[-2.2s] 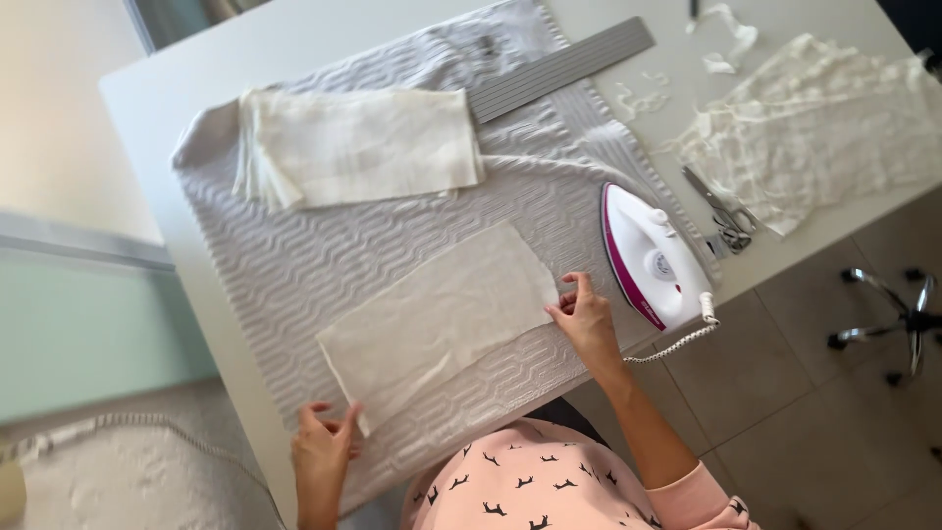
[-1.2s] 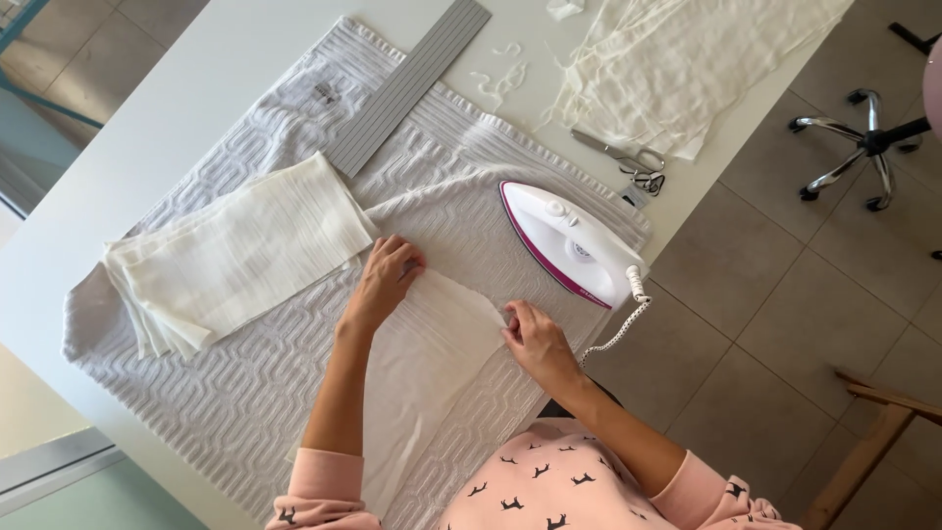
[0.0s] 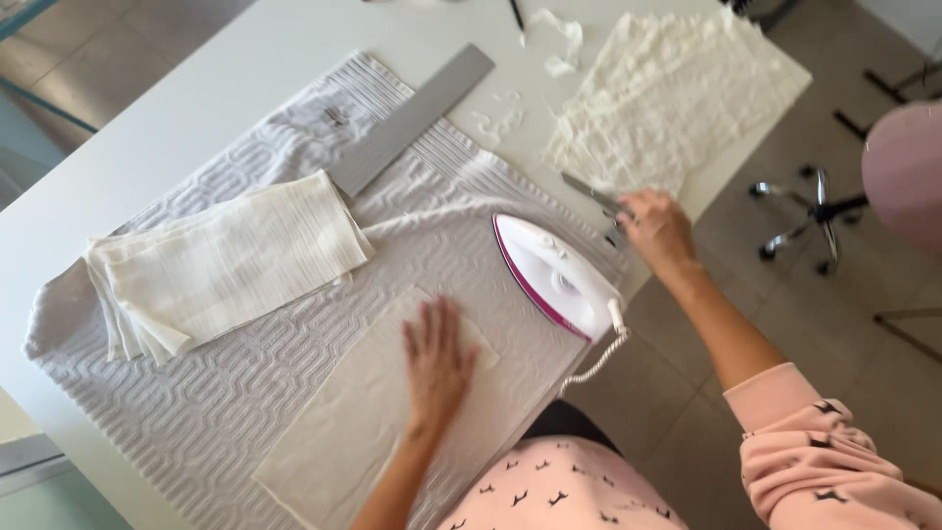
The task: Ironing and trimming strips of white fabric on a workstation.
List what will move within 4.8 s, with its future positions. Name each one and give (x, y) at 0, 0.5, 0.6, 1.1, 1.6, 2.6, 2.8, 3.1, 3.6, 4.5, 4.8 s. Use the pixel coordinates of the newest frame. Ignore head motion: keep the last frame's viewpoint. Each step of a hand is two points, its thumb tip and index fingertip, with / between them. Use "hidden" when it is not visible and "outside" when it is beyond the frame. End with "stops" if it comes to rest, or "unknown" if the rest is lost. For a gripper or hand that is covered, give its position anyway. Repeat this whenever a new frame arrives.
white fabric strip: (371, 415) (371, 415) (371, 415) (383, 425) (375, 419) (373, 414) (374, 415) (378, 416) (384, 415) (390, 411) (395, 412)
metal scissors: (606, 202) (614, 190) (625, 186) (564, 407) (530, 389) (526, 387) (525, 387) (514, 379) (507, 375) (490, 366) (484, 367)
left hand: (480, 344)/(456, 303) (457, 448)/(464, 412) (459, 438)/(461, 405) (480, 365)/(487, 364) (483, 367)/(492, 372) (488, 363)/(492, 369) (488, 363)/(491, 368) (487, 364)/(490, 369) (487, 361)/(489, 375) (494, 371)/(494, 370) (495, 379)/(496, 372)
right hand: (619, 217)/(621, 203) (631, 202)/(633, 193) (643, 195)/(638, 189) (578, 425)/(537, 390) (518, 409)/(533, 408) (510, 407)/(531, 402) (510, 408)/(532, 403) (499, 399)/(523, 397) (495, 390)/(510, 389) (482, 378)/(505, 379) (479, 378)/(503, 382)

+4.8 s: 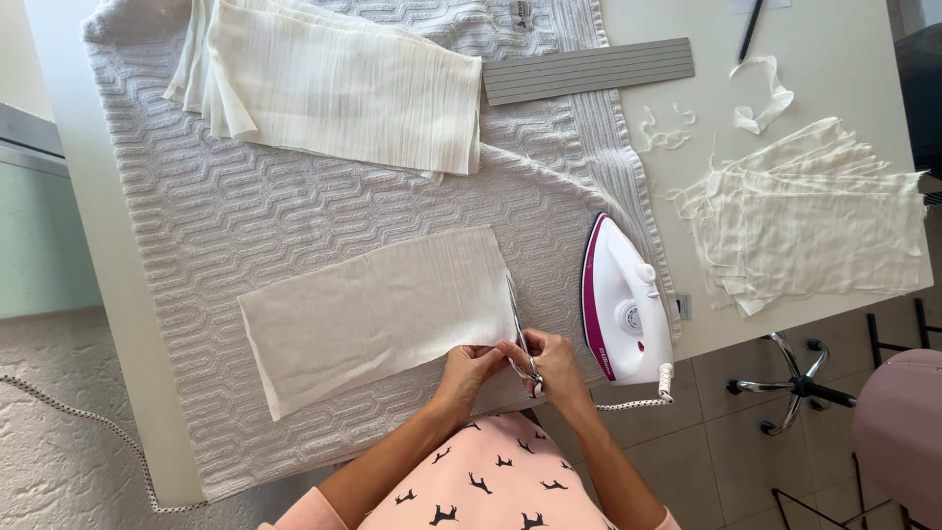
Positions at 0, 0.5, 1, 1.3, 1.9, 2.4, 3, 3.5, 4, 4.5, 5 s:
white fabric strip: (378, 317) (379, 315) (379, 315) (380, 313) (384, 313) (384, 313) (384, 313) (384, 313) (468, 288) (471, 287) (467, 281)
metal scissors: (523, 343) (521, 333) (518, 321) (518, 315) (577, 372) (772, 272) (784, 279) stops
left hand: (501, 354)/(503, 346) (500, 341)/(502, 350) (500, 345)/(504, 348) (500, 344)/(507, 350) (538, 366)/(543, 363) (529, 265)/(532, 264) (657, 145)/(671, 117) (287, 260)/(277, 238) (330, 314)/(300, 282) (325, 330)/(309, 309) (316, 312)/(301, 296)
right hand: (500, 346)/(517, 363) (499, 339)/(517, 357) (498, 327)/(510, 340) (496, 323)/(508, 335) (589, 323)/(597, 316) (752, 294)/(785, 263) (743, 299)/(773, 276) (603, 379)/(603, 375) (380, 426)/(376, 402) (370, 407)/(367, 400) (366, 400)/(363, 391)

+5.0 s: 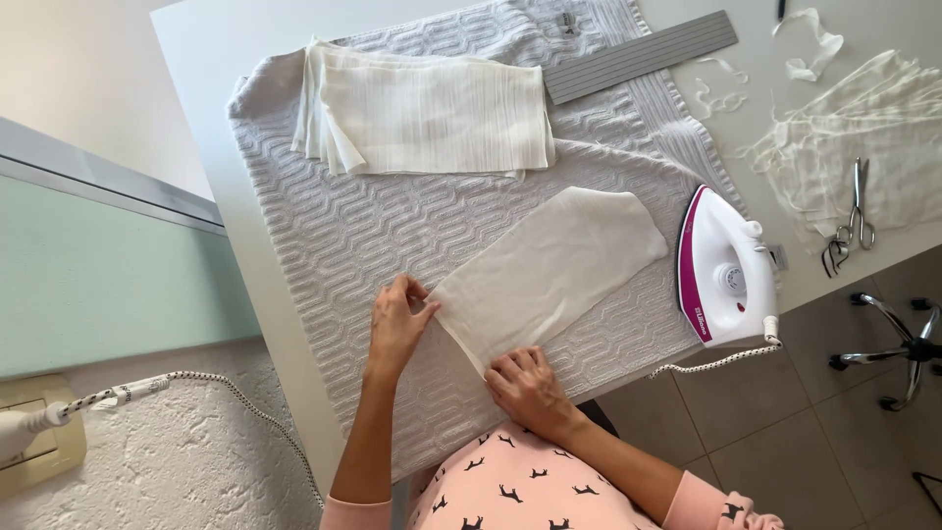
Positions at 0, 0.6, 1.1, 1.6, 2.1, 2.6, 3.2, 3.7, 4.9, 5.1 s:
white fabric strip: (548, 277) (486, 310) (463, 334) (472, 313) (478, 312) stops
white and magenta iron: (724, 269) (724, 269) (724, 269) (724, 269) (724, 269) (724, 269) (724, 269) (718, 272) (634, 315) (626, 303)
left hand: (437, 309)/(424, 296) (369, 344)/(355, 332) (517, 255)/(501, 234) (537, 217)/(543, 210) (541, 210)/(547, 208) (562, 233)/(581, 228) (581, 307)/(598, 270) (579, 313)/(603, 287) (561, 278)/(572, 235) (531, 246)/(551, 216)
right hand: (490, 380)/(486, 372) (424, 425)/(414, 420) (576, 307)/(602, 280) (575, 296)/(585, 287) (592, 292)/(600, 281) (596, 286)/(596, 284) (595, 293)/(596, 291) (722, 257)/(740, 260) (621, 317)/(645, 326) (613, 304)/(638, 315)

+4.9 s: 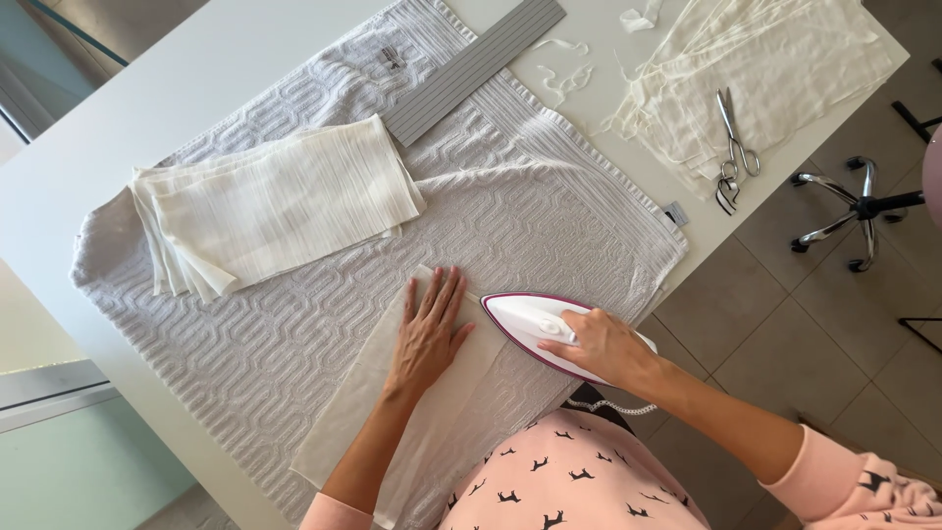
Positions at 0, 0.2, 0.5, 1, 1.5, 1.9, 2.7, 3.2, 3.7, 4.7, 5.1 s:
white and magenta iron: (556, 333) (544, 325) (538, 319) (515, 304) (502, 296) (488, 294) (486, 291) (486, 289) (485, 288) (514, 310) (543, 326)
left hand: (474, 325)/(466, 280) (435, 302)/(441, 267) (421, 269)/(427, 265) (414, 267)/(421, 269) (391, 280)/(406, 268) (430, 320)/(397, 290) (437, 316)/(406, 285) stops
right hand: (542, 345)/(570, 341) (529, 337)/(559, 332) (520, 329)/(551, 325) (497, 311)/(527, 306) (476, 299)/(509, 295) (463, 297)/(496, 289) (460, 290)/(493, 283) (461, 288)/(494, 282) (461, 287)/(495, 281) (495, 311)/(527, 308) (526, 329)/(558, 328)

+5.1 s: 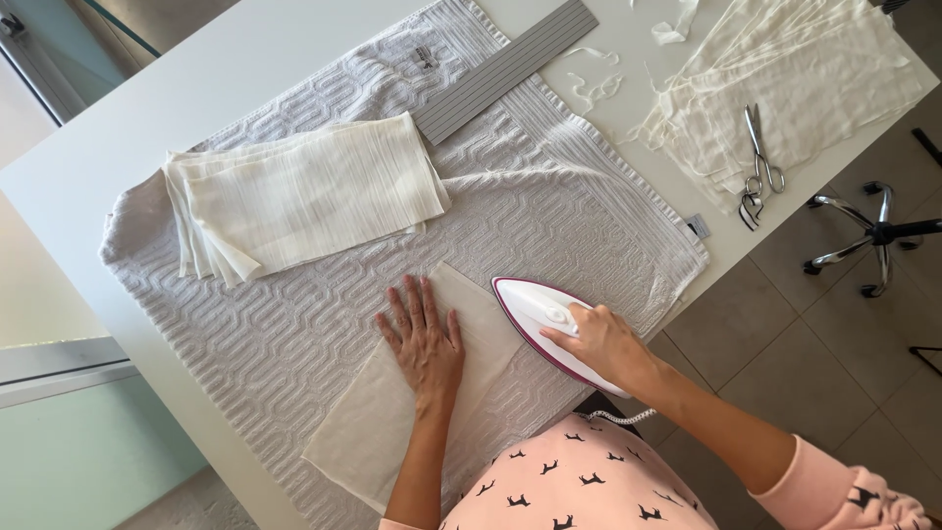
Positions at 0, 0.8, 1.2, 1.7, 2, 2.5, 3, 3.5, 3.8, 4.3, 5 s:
white fabric strip: (412, 390) (412, 390) (412, 390) (412, 390) (412, 390) (408, 410) (435, 391) (429, 375) (364, 263) (347, 181) (347, 181)
metal scissors: (760, 155) (760, 155) (760, 155) (760, 155) (760, 155) (760, 155) (760, 155) (760, 155) (760, 155) (760, 155) (763, 203)
white and magenta iron: (559, 331) (553, 367) (381, 500) (355, 485) (386, 502) (519, 382) (586, 259) (615, 245) stops
white fabric strip: (798, 103) (798, 103) (798, 103) (798, 103) (798, 103) (798, 103) (798, 103) (798, 103) (798, 103) (798, 103) (739, 140)
left hand: (452, 312)/(424, 279) (282, 460)/(240, 442) outside outside outside (314, 521)/(285, 516) (327, 481)/(322, 478) (290, 449)/(295, 439) (209, 311)/(207, 312) (341, 202)/(319, 181) (691, 127)/(677, 109)
right hand: (541, 333)/(573, 335) (552, 406)/(566, 368) outside/(388, 520) (332, 525)/(355, 495) outside/(389, 517) (507, 404)/(530, 391) (523, 265)/(520, 245) (457, 280)/(456, 273) (447, 183)/(446, 169) (720, 132)/(734, 127) (813, 187)/(808, 189)

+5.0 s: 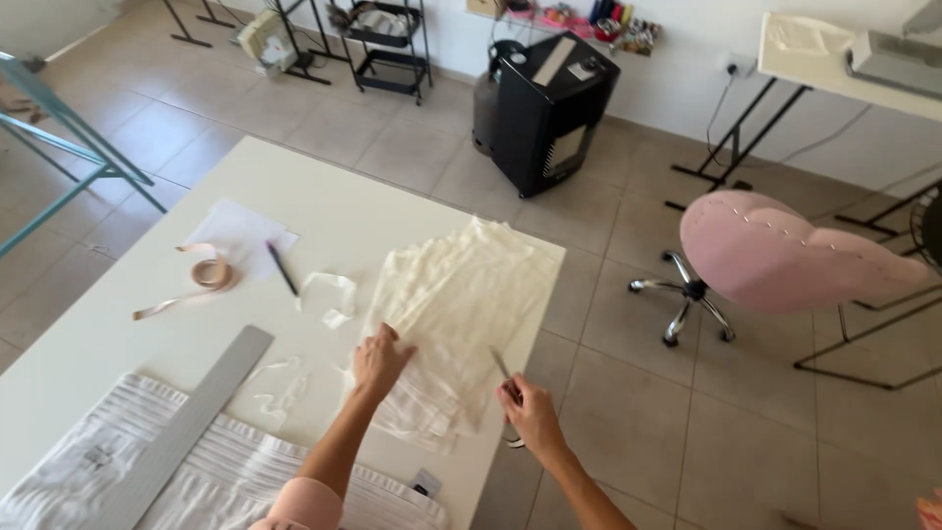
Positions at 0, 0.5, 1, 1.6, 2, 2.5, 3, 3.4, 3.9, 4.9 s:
metal scissors: (509, 386) (507, 418) outside outside outside outside outside outside (451, 362) (389, 425)
white fabric strip: (464, 339) (478, 425) outside outside outside outside outside stops
left hand: (414, 349)/(396, 339) (411, 434)/(421, 430) outside outside outside outside outside outside (297, 402)/(297, 387) outside
right hand: (499, 390)/(500, 391) (476, 422)/(481, 407) outside outside outside outside outside outside (484, 386)/(473, 346) outside

